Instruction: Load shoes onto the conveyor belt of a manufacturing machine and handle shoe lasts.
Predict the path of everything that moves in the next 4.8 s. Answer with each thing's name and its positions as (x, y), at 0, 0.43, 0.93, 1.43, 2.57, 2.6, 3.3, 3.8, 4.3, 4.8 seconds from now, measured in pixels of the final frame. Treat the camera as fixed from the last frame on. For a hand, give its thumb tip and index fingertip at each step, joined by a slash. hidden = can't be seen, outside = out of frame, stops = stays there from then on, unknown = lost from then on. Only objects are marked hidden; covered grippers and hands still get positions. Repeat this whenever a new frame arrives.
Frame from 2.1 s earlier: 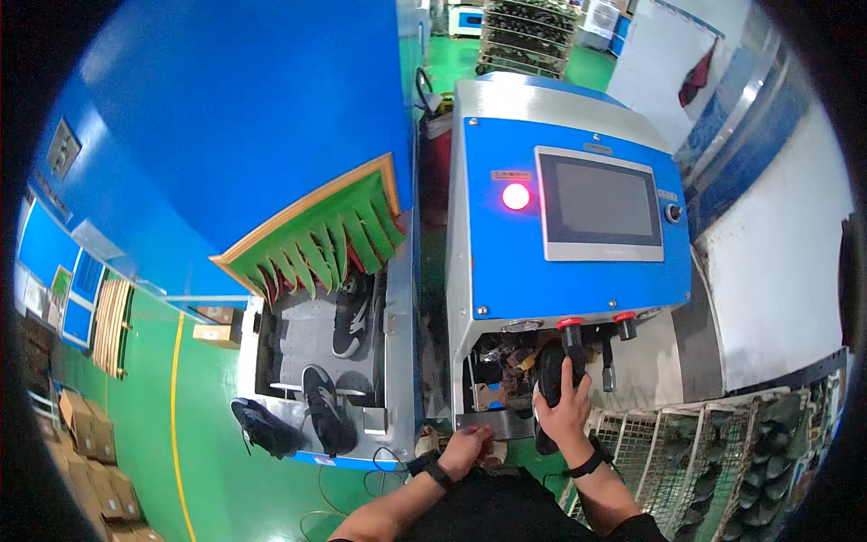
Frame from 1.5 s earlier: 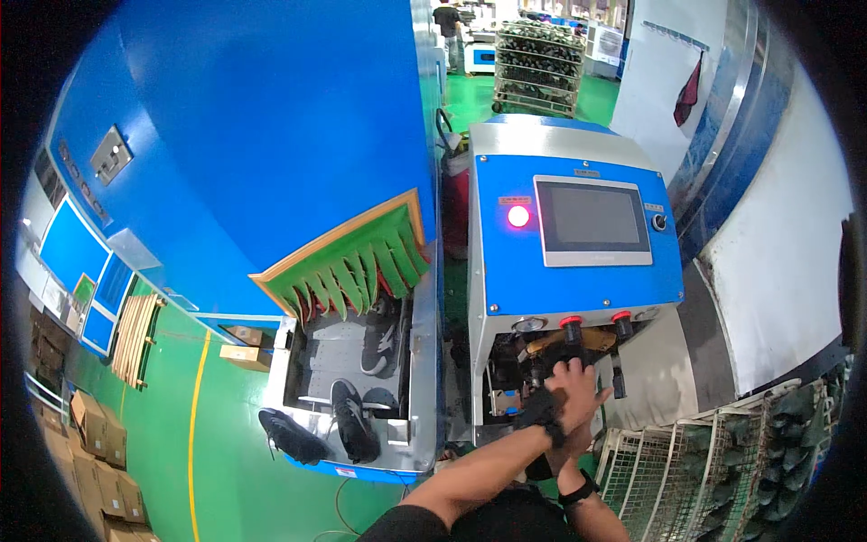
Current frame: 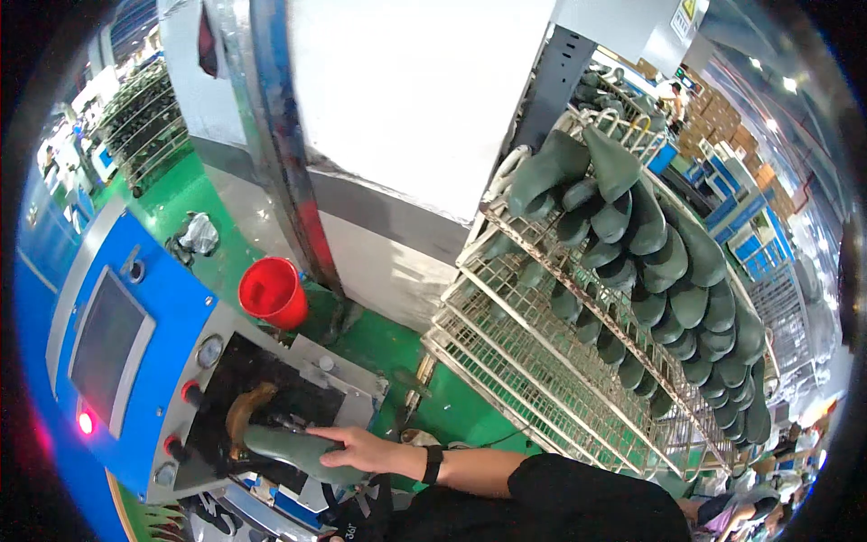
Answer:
black sneaker with white markings: (360, 516) (356, 508) (356, 496) outside outside outside hidden hidden hidden hidden
dark green shoe last: (301, 451) (316, 453) (526, 351) hidden hidden hidden hidden hidden hidden hidden
left hand: (336, 538)/(336, 526) (346, 514)/(351, 504) (346, 516)/(349, 515) outside outside unknown
right hand: (326, 462)/(309, 431) (371, 455)/(335, 425) (523, 366)/(542, 361) (516, 348)/(520, 344) (345, 472)/(339, 465) (343, 472)/(337, 466) (369, 476)/(364, 461) (377, 486)/(369, 472) (367, 476)/(358, 465) (174, 469)/(143, 450)

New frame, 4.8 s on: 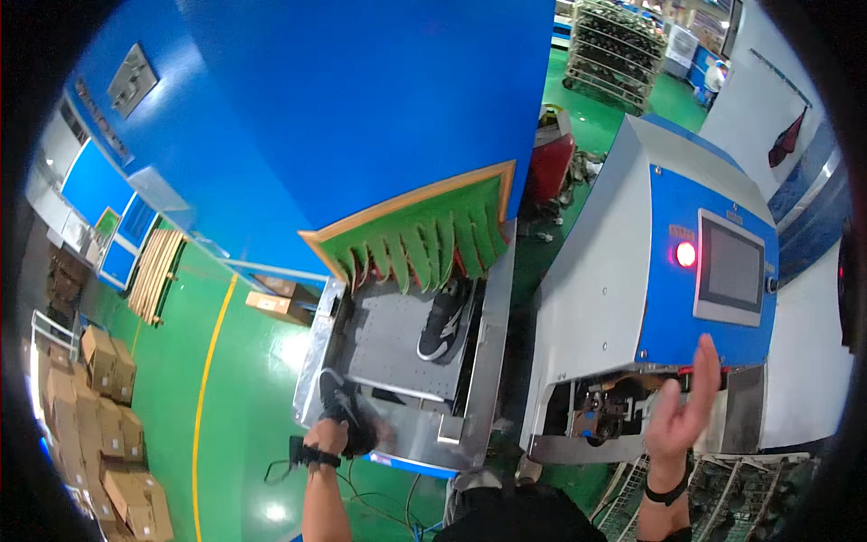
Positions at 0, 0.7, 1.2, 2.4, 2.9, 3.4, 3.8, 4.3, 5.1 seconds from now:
black sneaker with white markings: hidden hidden (400, 307) (622, 498) (632, 425) (629, 418) (643, 439) (564, 511) (607, 506)
dark green shoe last: hidden hidden hidden (609, 451) hidden hidden hidden (626, 442) outside
left hand: (339, 421)/(328, 425) (393, 283)/(398, 258) (412, 317)/(393, 310) (594, 531)/(578, 537) (564, 463)/(564, 474) (557, 448)/(560, 454) (583, 461)/(584, 470) (555, 482)/(557, 498) (599, 501)/(589, 504)
right hand: (672, 383)/(689, 350) (644, 379)/(676, 349) (639, 386)/(667, 345) (644, 480)/(628, 468) (624, 443)/(642, 398) (621, 423)/(649, 383) (620, 455)/(656, 428) (619, 478)/(634, 457) outside

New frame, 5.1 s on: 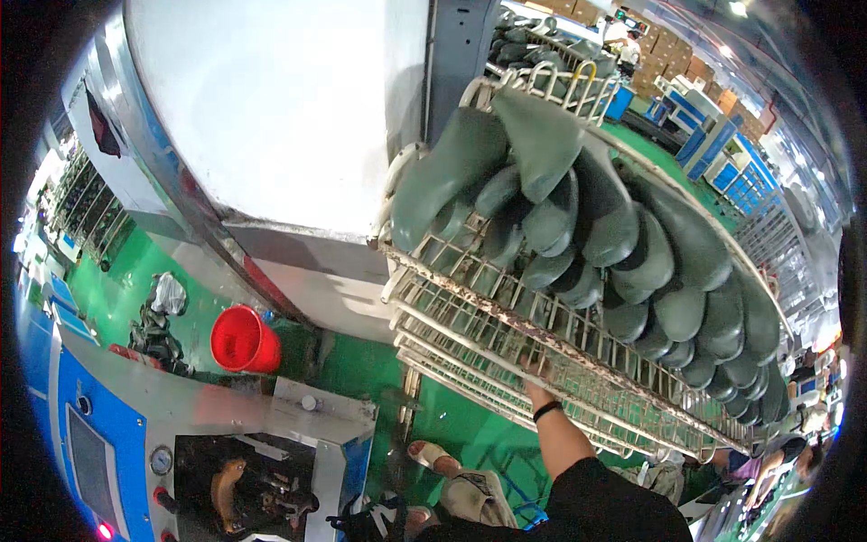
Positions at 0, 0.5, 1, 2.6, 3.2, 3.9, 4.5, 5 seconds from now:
black sneaker with white markings: (373, 523) outside outside hidden hidden hidden hidden hidden
right hand: (530, 361)/(535, 356) (452, 407)/(456, 392) (369, 475)/(368, 464) unknown

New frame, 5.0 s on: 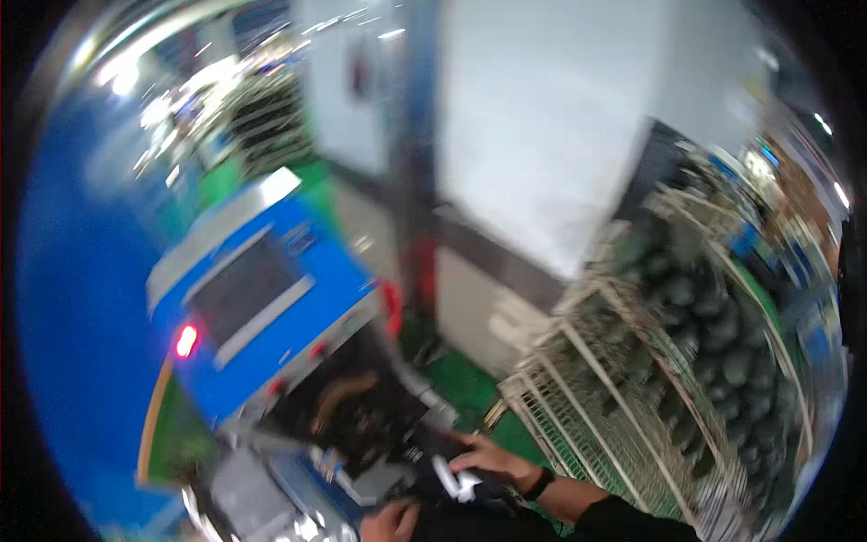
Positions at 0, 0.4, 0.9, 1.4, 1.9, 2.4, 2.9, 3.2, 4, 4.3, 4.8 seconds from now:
black sneaker with white markings: (454, 474) (407, 447) (367, 432) (361, 428) (424, 520) (376, 539) (426, 513) (493, 483) outside outside hidden
dark green shoe last: hidden (383, 437) (383, 440) (383, 444) (382, 448) (394, 454) (597, 452) (648, 446) hidden hidden hidden
left hand: (413, 510)/(409, 504) (378, 513)/(381, 511) (372, 510)/(376, 508) (359, 499)/(363, 501) (391, 497)/(428, 514) outside/(368, 534) (401, 529)/(399, 529) (486, 494)/(479, 493) outside outside (199, 470)/(192, 458)
right hand: (452, 467)/(438, 440) (410, 451)/(391, 405) (370, 444)/(350, 402) (367, 438)/(354, 394) (441, 525)/(419, 493) (407, 480)/(408, 447) (578, 476)/(604, 459) (630, 455)/(646, 444) (441, 429)/(437, 420) (257, 428)/(240, 402) (264, 438)/(253, 398)

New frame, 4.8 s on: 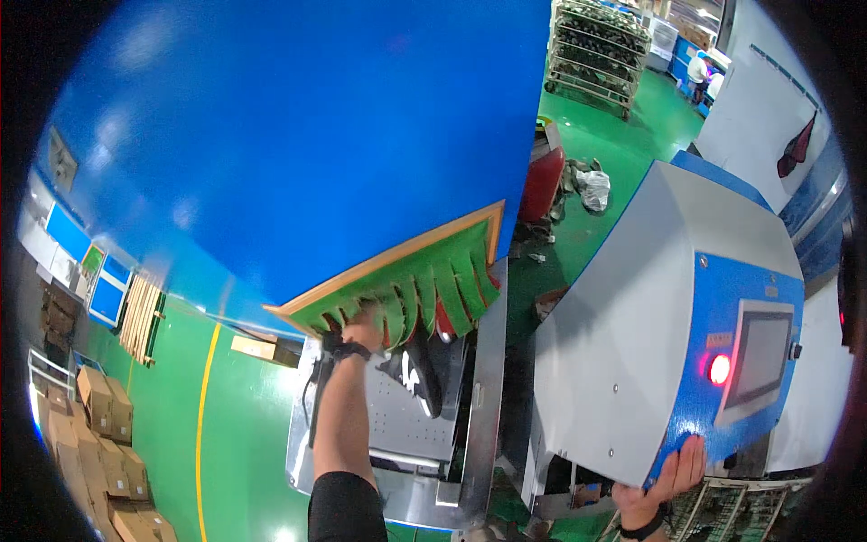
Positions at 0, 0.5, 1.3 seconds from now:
black sneaker with white markings: hidden (345, 313) (364, 332)
left hand: (370, 323)/(373, 304) (378, 317)/(343, 308) (382, 348)/(376, 343)
right hand: (637, 488)/(675, 449) (627, 460)/(667, 443) (626, 484)/(671, 457)

